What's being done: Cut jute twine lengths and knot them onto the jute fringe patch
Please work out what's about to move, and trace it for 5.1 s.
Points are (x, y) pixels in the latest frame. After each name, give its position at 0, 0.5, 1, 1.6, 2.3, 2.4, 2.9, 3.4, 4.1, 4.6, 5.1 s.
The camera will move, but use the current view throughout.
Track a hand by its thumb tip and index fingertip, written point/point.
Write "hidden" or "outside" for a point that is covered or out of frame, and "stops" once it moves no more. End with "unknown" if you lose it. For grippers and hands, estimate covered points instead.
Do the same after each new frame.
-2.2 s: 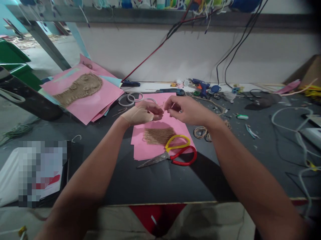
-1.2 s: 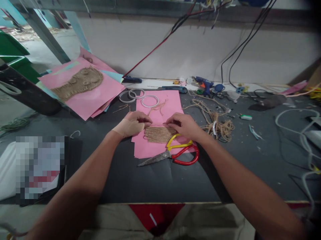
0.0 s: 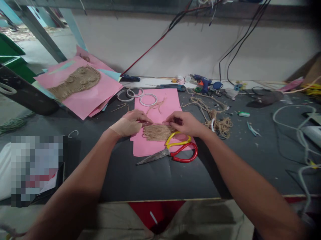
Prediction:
right hand: (172, 125)/(167, 124) (172, 125)/(165, 125) (173, 125)/(166, 126) (173, 125)/(166, 126) (172, 127)/(165, 127) (174, 127)/(166, 127) (177, 126)/(166, 125) (171, 126)/(162, 124) (161, 134)/(156, 126) (158, 138)/(153, 127) (158, 139)/(153, 127)

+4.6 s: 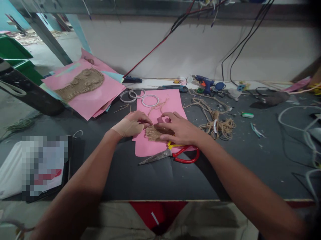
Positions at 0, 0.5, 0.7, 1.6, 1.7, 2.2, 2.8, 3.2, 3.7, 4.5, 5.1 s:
left hand: (148, 124)/(152, 126) (148, 124)/(152, 126) (146, 124)/(151, 125) (149, 125)/(153, 125) (149, 125)/(153, 126) (150, 125)/(155, 127) (152, 126)/(155, 128) (153, 127)/(154, 128) (153, 127)/(154, 127) (153, 130)/(152, 129) (153, 129)/(152, 128)
right hand: (160, 139)/(155, 127) (160, 139)/(155, 128) (160, 139)/(155, 128) (164, 136)/(159, 125) (164, 137)/(160, 127) (167, 136)/(164, 124) (169, 134)/(167, 129) (168, 136)/(164, 127) (168, 133)/(167, 129) (165, 134)/(164, 130) (163, 132)/(163, 129)

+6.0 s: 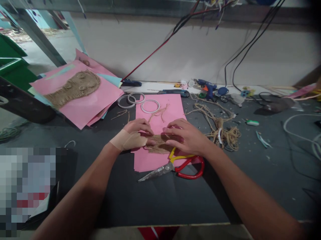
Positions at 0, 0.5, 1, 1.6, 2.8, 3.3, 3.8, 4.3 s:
short jute twine strand: (162, 113) (162, 113) (162, 113) (162, 113) (162, 113) (162, 113) (162, 113) (177, 112)
left hand: (155, 142)/(153, 137) (156, 139)/(153, 137) (154, 133)/(154, 131) (152, 126)/(152, 125) (152, 128)/(150, 121) stops
right hand: (167, 143)/(164, 134) (168, 139)/(164, 131) (170, 134)/(162, 124) (170, 133)/(162, 124) (170, 129)/(166, 120) (168, 130)/(164, 121) (168, 128)/(165, 122) (188, 114)/(188, 112)

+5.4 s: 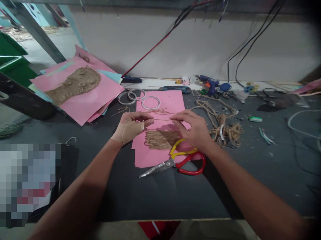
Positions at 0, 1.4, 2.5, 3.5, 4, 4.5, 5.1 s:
short jute twine strand: (161, 120) (160, 130) (161, 131) stops
left hand: (153, 121)/(152, 120) (150, 129)/(155, 131) (150, 129)/(155, 132) (148, 130)/(153, 133) (148, 130)/(153, 133) (154, 133)/(157, 132) (158, 138)/(162, 132)
right hand: (175, 121)/(170, 119) (174, 129)/(165, 130) (177, 130)/(168, 131) (179, 132)/(170, 132) (182, 132)/(171, 131) (182, 134)/(167, 132) (173, 130)/(168, 130)

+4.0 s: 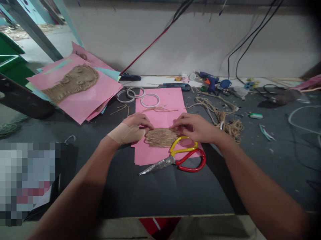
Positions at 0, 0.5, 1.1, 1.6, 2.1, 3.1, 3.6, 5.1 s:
left hand: (147, 127)/(153, 130) (153, 130)/(156, 130) (158, 136)/(162, 129) (158, 136)/(162, 129) (158, 136)/(161, 129) (153, 129)/(150, 130) (147, 127)/(145, 129) (152, 127)/(151, 124)
right hand: (182, 130)/(171, 129) (182, 131)/(167, 129) (173, 128)/(168, 127) (175, 128)/(168, 128) (178, 128)/(167, 130) (181, 128)/(174, 132) (184, 127)/(179, 132) (170, 125)/(171, 125)

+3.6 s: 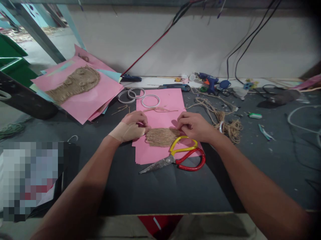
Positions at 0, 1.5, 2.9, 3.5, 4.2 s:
left hand: (147, 127)/(146, 129) (152, 127)/(151, 124) (155, 127)/(153, 124) (150, 119)/(148, 115) (146, 117)/(143, 110)
right hand: (184, 127)/(179, 132) (170, 125)/(171, 125) (161, 132)/(160, 131) (161, 128)/(164, 115) (165, 122)/(167, 116)

